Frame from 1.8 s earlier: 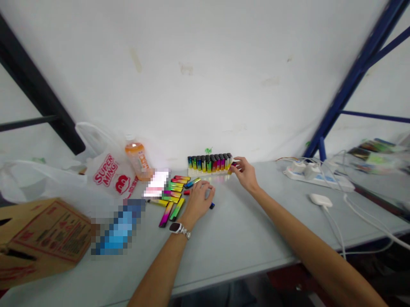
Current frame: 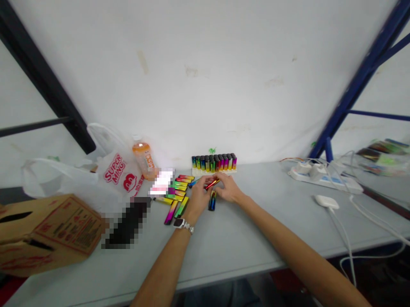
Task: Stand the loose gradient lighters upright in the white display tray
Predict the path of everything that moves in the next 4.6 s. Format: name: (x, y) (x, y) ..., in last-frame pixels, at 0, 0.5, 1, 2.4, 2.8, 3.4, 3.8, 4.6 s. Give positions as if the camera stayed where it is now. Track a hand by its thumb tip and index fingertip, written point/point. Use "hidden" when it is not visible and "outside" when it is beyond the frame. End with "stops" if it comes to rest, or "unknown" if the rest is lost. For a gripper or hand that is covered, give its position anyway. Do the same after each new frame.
red-gold gradient lighter: (212, 183) (218, 184) (222, 184) (222, 163) stops
blue-gold gradient lighter: (212, 200) (212, 200) (212, 200) (215, 194) (215, 192) stops
left hand: (212, 186)/(213, 178) (218, 184)/(213, 174) (211, 183)/(213, 180) (219, 195)/(214, 197) (218, 193)/(215, 194) stops
right hand: (216, 188)/(211, 182) (220, 172)/(219, 188) (220, 176)/(223, 189) (220, 161)/(222, 156) (220, 162)/(223, 162) (223, 163)/(224, 162) (225, 163)/(222, 159) (225, 165)/(218, 163)

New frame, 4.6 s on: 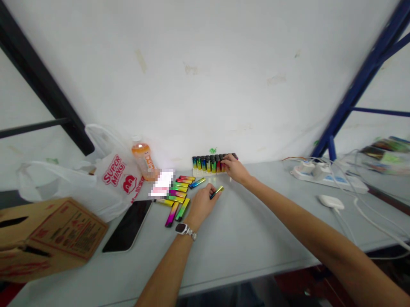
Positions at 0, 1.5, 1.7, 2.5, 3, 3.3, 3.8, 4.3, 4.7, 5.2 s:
blue-gold gradient lighter: (217, 192) (227, 187) (231, 187) (230, 184) (230, 171) (230, 165) stops
blue-gold gradient lighter: (197, 182) (197, 182) (197, 182) (197, 182) (197, 182) (197, 182) (197, 182) (199, 183) (208, 188) (221, 188)
left hand: (220, 192)/(216, 194) (220, 185)/(217, 180) (217, 186)/(217, 188) (218, 188)/(219, 191) (219, 190)/(219, 192) (219, 190)/(220, 193) (217, 190)/(218, 192) (196, 188)/(198, 182) (210, 189)/(210, 183) (222, 186)/(218, 182)
right hand: (226, 165)/(219, 163) (227, 175)/(225, 191) (231, 177)/(229, 191) (231, 172)/(221, 181) (229, 170)/(228, 164) (229, 165)/(227, 161) (227, 164)/(225, 163) (225, 174)/(223, 163) (216, 182)/(214, 178) (224, 177)/(214, 195)

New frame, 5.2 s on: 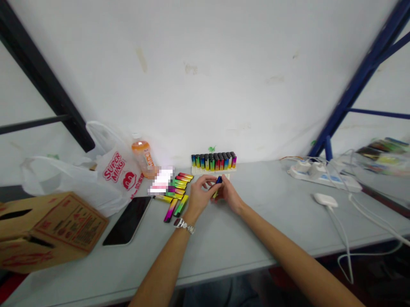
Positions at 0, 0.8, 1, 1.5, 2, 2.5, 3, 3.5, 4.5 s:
blue-gold gradient lighter: (218, 184) (231, 183) (231, 184) (231, 184) (229, 178) (233, 164) stops
bunch of gradient lighters: (178, 188) (178, 188) (178, 188) (178, 188) (178, 188) (178, 188) (178, 188) (178, 188) (173, 197)
left hand: (220, 183)/(216, 179) (214, 180)/(215, 183) (216, 181)/(216, 184) (218, 184)/(218, 188) (219, 187)/(221, 190) (221, 188)/(223, 193) (221, 188)/(222, 193) (220, 188)/(221, 193) (191, 207)/(177, 193)
right hand: (222, 174)/(211, 192) (231, 172)/(231, 190) (232, 173)/(231, 189) (232, 172)/(229, 188) (227, 172)/(227, 167) (234, 163)/(232, 157) (232, 162)/(231, 161) (233, 163)/(229, 158) (175, 189)/(174, 182)

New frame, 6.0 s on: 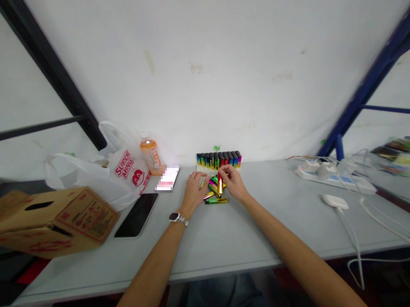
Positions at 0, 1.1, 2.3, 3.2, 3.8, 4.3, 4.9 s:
red-gold gradient lighter: (220, 183) hidden (209, 179) (213, 162) stops
left hand: (208, 178)/(209, 177) (213, 179)/(213, 192) (210, 172)/(209, 172) (213, 162)/(214, 159) (214, 162)/(216, 161) (207, 168)/(211, 157) (209, 178)/(212, 180)

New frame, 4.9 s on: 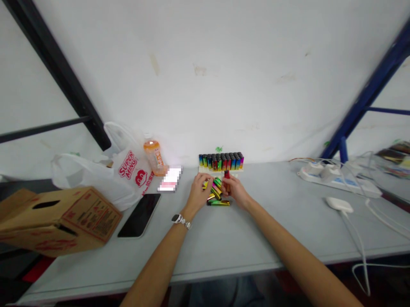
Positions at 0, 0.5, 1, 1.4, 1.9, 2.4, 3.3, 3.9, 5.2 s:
red-gold gradient lighter: (227, 181) (230, 180) (229, 182) (219, 178) (208, 163) stops
yellow-gold gradient lighter: (206, 184) (206, 184) (206, 185) (206, 186) (204, 185) (205, 184) (204, 175) (207, 173) (222, 183)
left hand: (212, 179)/(214, 181) (213, 180)/(215, 184) (212, 181)/(214, 184) (212, 185)/(213, 186) (206, 187)/(207, 183) (204, 188)/(202, 187) (196, 176)/(197, 181) (198, 175)/(199, 181) (210, 179)/(211, 189)
right hand: (221, 179)/(224, 183) (224, 175)/(226, 185) (225, 177)/(228, 189) (217, 178)/(216, 180) (208, 164)/(206, 164) (207, 162)/(206, 162) (206, 162)/(206, 164) (217, 167)/(212, 164) (219, 178)/(222, 191)

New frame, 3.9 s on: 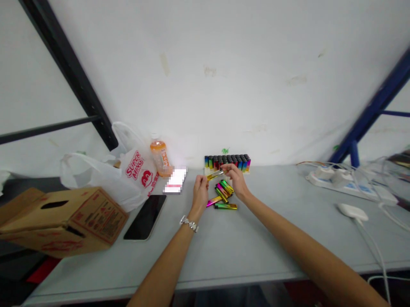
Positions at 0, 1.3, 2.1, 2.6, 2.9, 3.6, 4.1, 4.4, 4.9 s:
yellow-gold gradient lighter: (215, 175) (231, 186) (218, 169) (210, 164) stops
magenta-gold gradient lighter: (213, 201) (213, 201) (217, 200) (214, 199) (212, 196) (207, 183) (217, 182) (221, 183) (236, 181)
left hand: (206, 177)/(207, 183) (219, 181)/(219, 192) (218, 200)/(213, 198) (215, 202)/(213, 199) (215, 200)/(211, 198) (216, 182)/(211, 184) (224, 180)/(221, 182) (228, 185)/(225, 184) (221, 184)/(220, 188)
right hand: (226, 169)/(221, 166) (228, 181)/(231, 194) (217, 171)/(216, 167) (210, 162)/(208, 160) (209, 162)/(208, 160) (214, 164)/(214, 162) (226, 179)/(223, 184) (224, 178)/(221, 185) (233, 179)/(235, 189)

